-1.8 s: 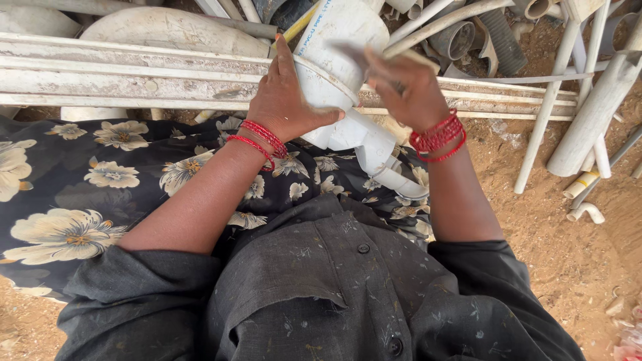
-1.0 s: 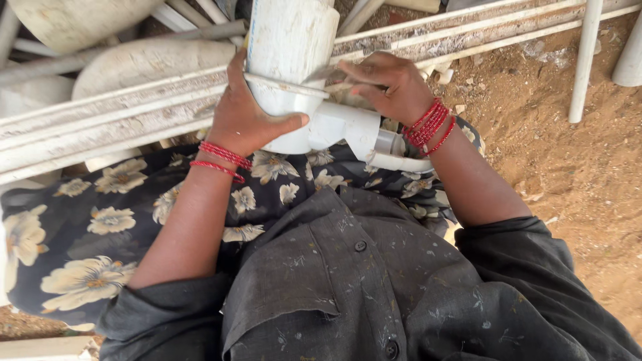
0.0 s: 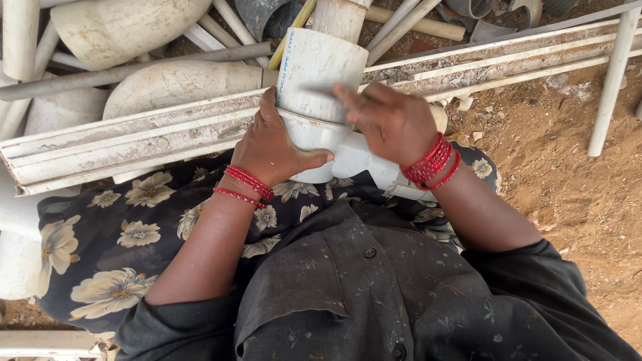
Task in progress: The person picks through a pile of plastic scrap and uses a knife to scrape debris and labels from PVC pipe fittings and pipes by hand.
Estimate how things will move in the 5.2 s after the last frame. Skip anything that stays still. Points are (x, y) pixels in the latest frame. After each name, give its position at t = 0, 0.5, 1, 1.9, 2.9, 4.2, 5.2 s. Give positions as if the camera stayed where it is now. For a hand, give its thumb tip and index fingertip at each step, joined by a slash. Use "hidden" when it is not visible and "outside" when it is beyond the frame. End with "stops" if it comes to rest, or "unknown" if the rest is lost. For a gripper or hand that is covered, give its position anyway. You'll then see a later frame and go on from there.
small metal knife: (336, 97) (325, 79) (324, 55) (354, 82) (360, 68) (363, 63) (364, 85)
left hand: (333, 162)/(268, 90) (334, 162)/(267, 93) (335, 161)/(271, 91) (332, 158)/(273, 86) (328, 155)/(270, 85) (328, 158)/(270, 86) (324, 150)/(268, 76)
right hand: (355, 113)/(343, 81) (346, 100)/(331, 68) (334, 79)/(329, 46) (370, 94)/(359, 67) (358, 91)/(351, 58) (365, 92)/(354, 63) (364, 104)/(356, 78)

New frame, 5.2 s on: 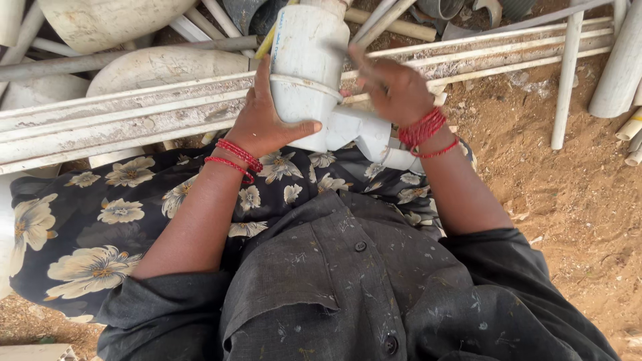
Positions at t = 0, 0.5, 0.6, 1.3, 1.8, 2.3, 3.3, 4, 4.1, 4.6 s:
white PVC trap fitting with side branch: (305, 84) (301, 87) (300, 91) (261, 27) (285, 44) (313, 35) (351, 81) (341, 97) (340, 96) (340, 106)
small metal knife: (356, 62) (362, 68) (357, 77) (324, 48) (334, 79) (344, 102) (447, 92) (480, 28) (446, 30) (414, 37)
left hand: (318, 129)/(261, 57) (302, 111)/(252, 63) (299, 111)/(256, 67) (277, 76)/outside (306, 108)/outside (328, 94)/outside (339, 136)/(349, 59) (320, 97)/(308, 53) (314, 98)/(324, 52) (347, 111)/(333, 69)
right hand: (356, 82)/(349, 54) (371, 88)/(367, 63) (367, 91)/(359, 69) (334, 38)/outside (354, 55)/(360, 23) (356, 96)/(371, 61) (442, 105)/(442, 90) (472, 38)/(459, 34) (443, 39)/(432, 41) (410, 49)/(402, 51)

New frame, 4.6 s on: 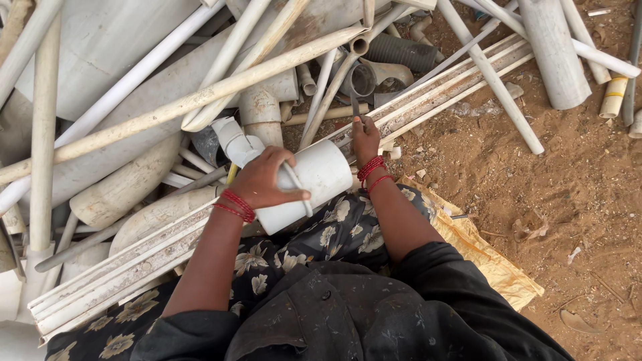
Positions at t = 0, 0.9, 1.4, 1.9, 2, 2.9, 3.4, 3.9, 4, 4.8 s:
white PVC trap fitting with side branch: (299, 187) (284, 193) (297, 209) (245, 177) (240, 179) (247, 161) (240, 166) (244, 163) stops
small metal knife: (355, 108) (342, 115) (343, 115) (347, 116) (348, 117) (271, 149) (271, 143) (278, 131) (264, 143) (271, 149)
left hand: (302, 189)/(286, 163) (265, 164)/(237, 156) (272, 166)/(252, 158) (225, 174)/(186, 155) (228, 175)/(184, 161) (255, 178)/(215, 159) (267, 183)/(214, 161) (258, 176)/(216, 158) (261, 179)/(216, 159) (263, 172)/(217, 148)
right hand: (356, 118)/(352, 121) (339, 121)/(338, 125) (341, 121)/(340, 123) (344, 125)/(344, 126) (345, 123)/(344, 124) (283, 164)/(268, 144) (283, 149)/(276, 136) (283, 143)/(276, 125) (281, 149)/(273, 131) (277, 164)/(269, 150)

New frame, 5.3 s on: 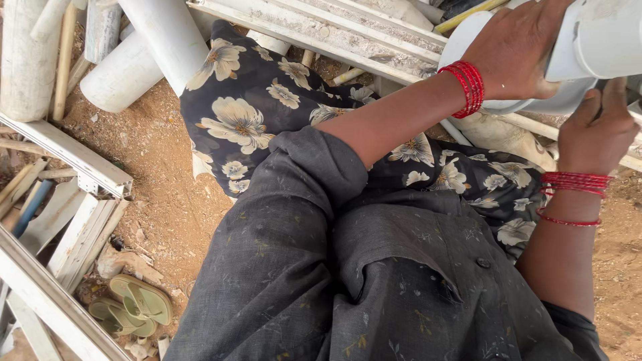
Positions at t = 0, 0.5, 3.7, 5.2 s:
white PVC trap fitting with side branch: (557, 60) (580, 48) hidden (571, 46)
small metal knife: (600, 92) (620, 101) (570, 124) hidden
left hand: (556, 76)/outside (601, 33)/outside unknown
right hand: (595, 101)/(610, 75) (610, 107)/(623, 92) (577, 154)/(587, 133) unknown

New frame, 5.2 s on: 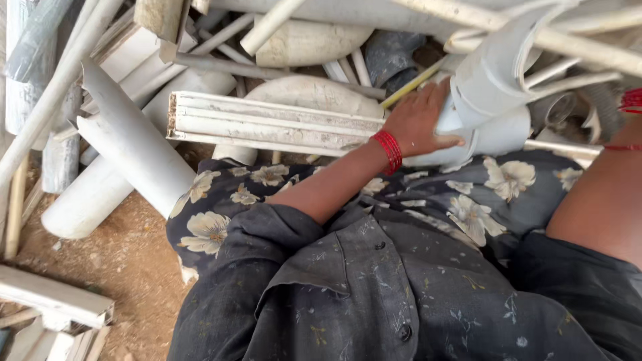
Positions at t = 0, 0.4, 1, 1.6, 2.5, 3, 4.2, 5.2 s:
white PVC trap fitting with side branch: (476, 120) (440, 127) (424, 129) (415, 114) (417, 103) (424, 110) (406, 108) (404, 80)
small metal knife: hidden (538, 110) (555, 127) (569, 141) (428, 137) (490, 112) (442, 114) (459, 112)
left hand: (461, 146)/(445, 78) (428, 133)/(412, 77) (414, 129)/(413, 79) (401, 125)/(393, 90) (415, 138)/(408, 86) (417, 140)/(414, 83) (397, 146)/(410, 93) (370, 127)/(396, 92)

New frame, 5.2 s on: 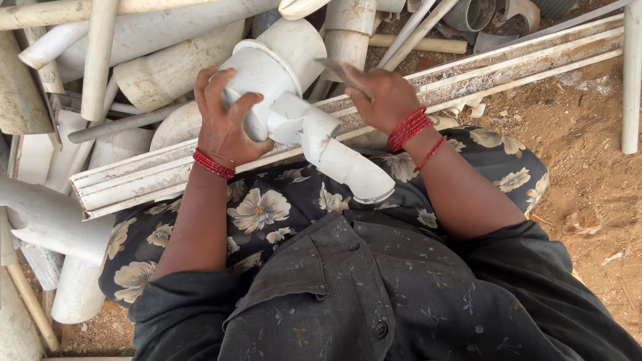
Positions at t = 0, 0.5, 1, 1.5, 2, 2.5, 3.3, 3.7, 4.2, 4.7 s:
white PVC trap fitting with side branch: (269, 80) (289, 74) (278, 82) outside hidden hidden hidden hidden hidden hidden
small metal knife: (343, 74) (327, 79) outside outside (483, 2) (437, 51) (564, 125) (567, 143) (610, 108) outside
left hand: (273, 134)/(262, 99) (303, 102)/(246, 56) (295, 120)/(235, 70) (100, 49)/outside (270, 96)/(254, 59) (252, 119)/(234, 93) (265, 124)/(249, 111) (261, 117)/(243, 96) (251, 106)/(228, 82) (257, 113)/(236, 90)
right hand: (347, 90)/(344, 62) (336, 100)/(330, 70) (476, 21)/outside (530, 23)/outside (479, 27)/outside (440, 63)/(433, 54) (534, 140)/(543, 125) (535, 148)/(547, 140) (573, 109)/(582, 106) (608, 74)/(607, 80)

